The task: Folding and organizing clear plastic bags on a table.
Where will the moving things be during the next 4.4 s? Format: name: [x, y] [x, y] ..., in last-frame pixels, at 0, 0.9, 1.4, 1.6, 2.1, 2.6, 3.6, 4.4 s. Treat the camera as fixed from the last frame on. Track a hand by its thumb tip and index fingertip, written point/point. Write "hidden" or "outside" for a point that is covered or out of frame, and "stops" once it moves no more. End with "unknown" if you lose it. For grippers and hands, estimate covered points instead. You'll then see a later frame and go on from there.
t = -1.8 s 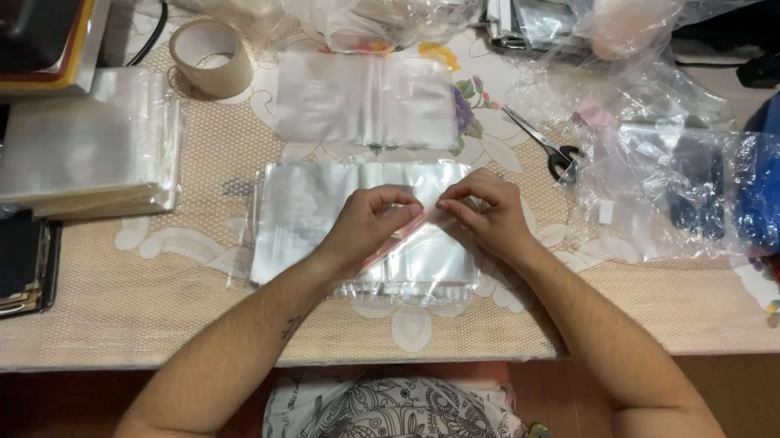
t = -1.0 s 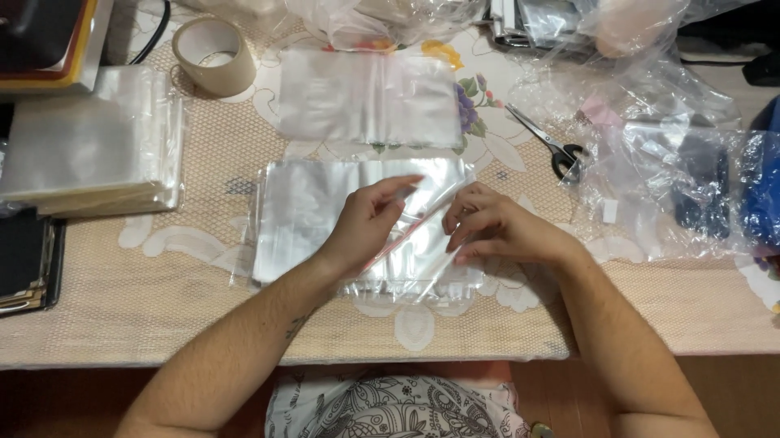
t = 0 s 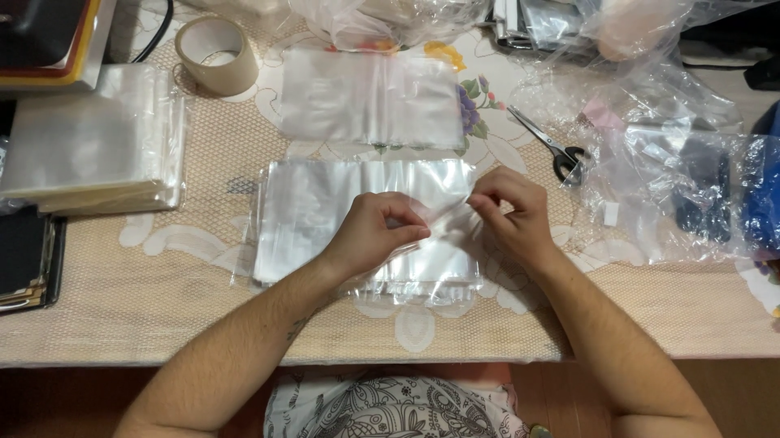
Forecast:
clear plastic bag: [369, 220] [374, 220] [379, 214] [381, 211] [388, 188] [372, 57] [389, 84] [379, 89]
left hand: [429, 232]/[431, 222] [432, 201]/[385, 112] [395, 164]/[414, 140] [390, 170]/[397, 139] [306, 153]/[321, 146] [299, 41]/[280, 9] [314, 88]/[317, 70] [299, 84]/[292, 49]
right hand: [467, 193]/[470, 204] [453, 201]/[441, 190] [412, 211]/[408, 196] [422, 193]/[417, 185] [452, 174]/[452, 171] [465, 62]/[461, 55] [453, 76]/[451, 71] [440, 74]/[460, 49]

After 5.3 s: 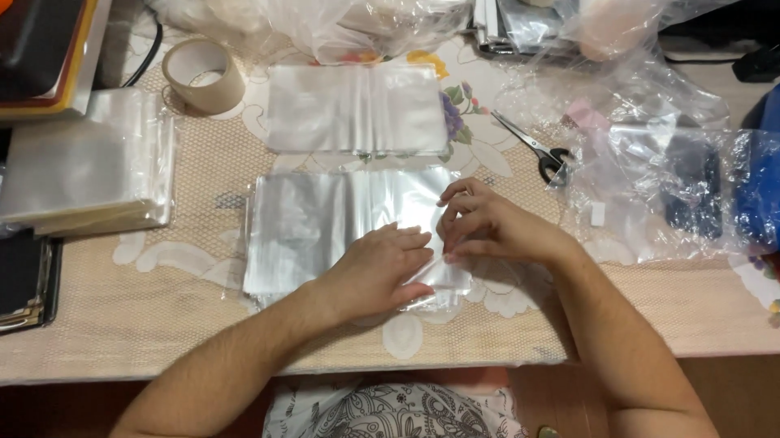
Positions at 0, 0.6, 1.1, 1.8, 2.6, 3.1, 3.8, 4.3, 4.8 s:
left hand: [432, 294]/[433, 258] [419, 240]/[415, 233] [411, 214]/[415, 218] [407, 232]/[410, 223] [430, 255]/[426, 241] [421, 242]/[422, 237] [406, 207]/[406, 217] [421, 242]/[402, 209] [418, 243]/[432, 236]
right hand: [445, 260]/[444, 255] [448, 234]/[459, 211] [434, 217]/[435, 214] [427, 205]/[435, 183] [438, 264]/[436, 258] [435, 232]/[431, 216] [427, 215]/[433, 212] [426, 200]/[436, 194] [428, 201]/[431, 176]

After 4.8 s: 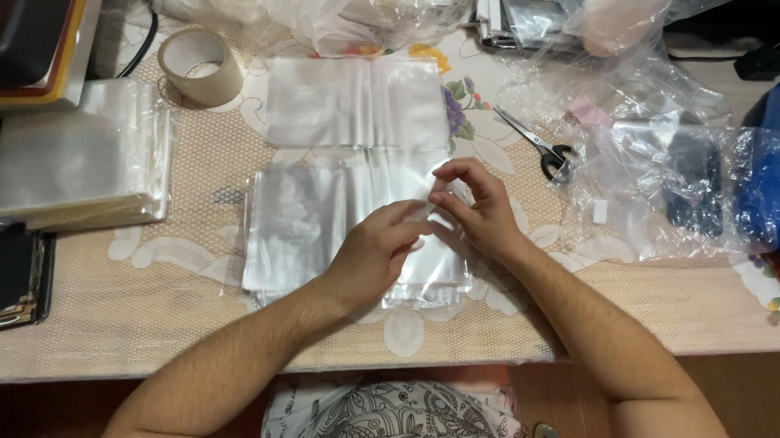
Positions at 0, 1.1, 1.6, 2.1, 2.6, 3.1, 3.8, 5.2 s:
left hand: [420, 238]/[434, 232] [417, 234]/[422, 227] [405, 220]/[403, 161] [433, 243]/[427, 227] [403, 218]/[409, 161] [434, 247]/[426, 226] [420, 230]/[409, 226] [413, 221]/[418, 214]
right hand: [430, 196]/[434, 170] [446, 203]/[442, 210] [442, 268]/[444, 254] [438, 211]/[435, 220] [449, 275]/[439, 251] [441, 224]/[434, 231] [442, 219]/[445, 216] [438, 209]/[440, 208]

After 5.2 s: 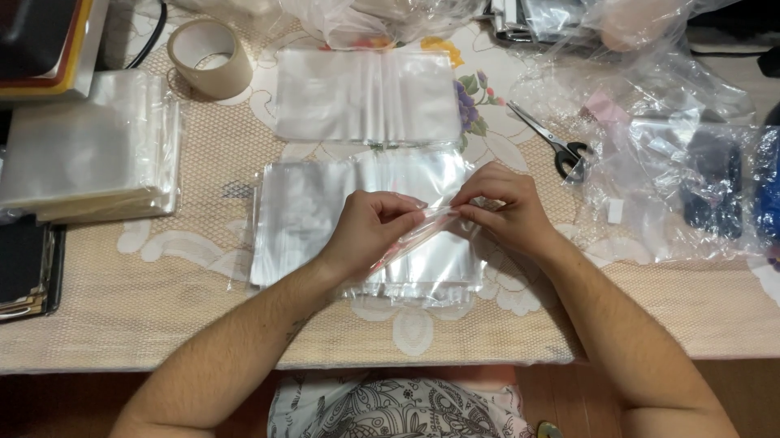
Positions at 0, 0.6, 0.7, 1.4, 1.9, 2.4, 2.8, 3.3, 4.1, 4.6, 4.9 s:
clear plastic bag: [367, 219] [367, 218] [367, 217] [366, 218] [367, 217] [367, 218] [368, 217] [367, 216] [370, 217] [372, 213] [379, 155]
left hand: [424, 218]/[429, 211] [429, 217]/[426, 208] [428, 221]/[429, 215] [412, 209]/[407, 148] [425, 218]/[425, 209] [409, 200]/[406, 191] [414, 210]/[432, 203] [429, 221]/[427, 210] [433, 237]/[447, 230] [457, 267]/[449, 209] [381, 149]/[332, 100]
right hand: [450, 206]/[452, 205] [454, 210]/[459, 208] [452, 210]/[457, 208] [453, 211]/[458, 207] [449, 207]/[454, 205] [452, 209]/[459, 208] [449, 204]/[454, 202] [452, 208]/[455, 208] [475, 154]/[431, 207] [439, 192]/[438, 184] [450, 156]/[445, 149]

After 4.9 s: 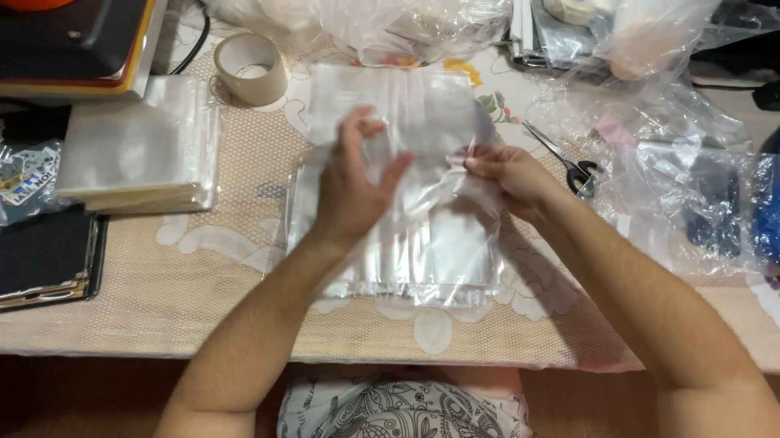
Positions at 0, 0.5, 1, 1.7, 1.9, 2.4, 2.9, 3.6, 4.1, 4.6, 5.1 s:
clear plastic bag: [402, 164] [387, 108] [393, 112] stops
left hand: [413, 157]/[370, 111] [318, 113]/[296, 103] [381, 161]/[360, 132] [469, 198]/[446, 182] [470, 204]/[448, 183] [475, 317]/[479, 254] [473, 307]/[480, 256] [472, 286]/[468, 257] [457, 234]/[450, 231] [458, 248]/[468, 234] [457, 247]/[461, 241]
right hand: [469, 168]/[464, 162] [452, 103]/[457, 100] [482, 172]/[487, 139] [415, 318]/[410, 292] [425, 303]/[417, 286] [500, 233]/[500, 222] [497, 265]/[492, 257] [492, 276]/[485, 266] [487, 238]/[505, 220] [480, 261]/[478, 259] [479, 262]/[485, 242]

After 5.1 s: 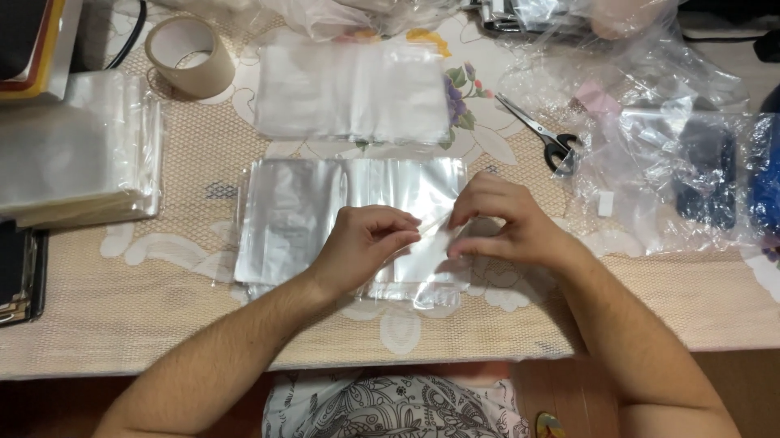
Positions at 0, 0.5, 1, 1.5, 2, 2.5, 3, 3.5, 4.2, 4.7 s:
left hand: [419, 239]/[424, 231] [414, 228]/[434, 201] [417, 239]/[424, 230] [402, 224]/[404, 176] [424, 247]/[429, 229] [419, 245]/[418, 233] [410, 218]/[402, 205] [421, 237]/[428, 225] [394, 220]/[426, 219] [420, 238]/[425, 230]
right hand: [440, 254]/[447, 232] [436, 252]/[436, 247] [440, 216]/[435, 220] [444, 277]/[441, 260] [441, 220]/[436, 223] [442, 233]/[451, 214] [437, 228]/[438, 222] [434, 217]/[435, 212] [436, 272]/[436, 261] [438, 221]/[434, 223]

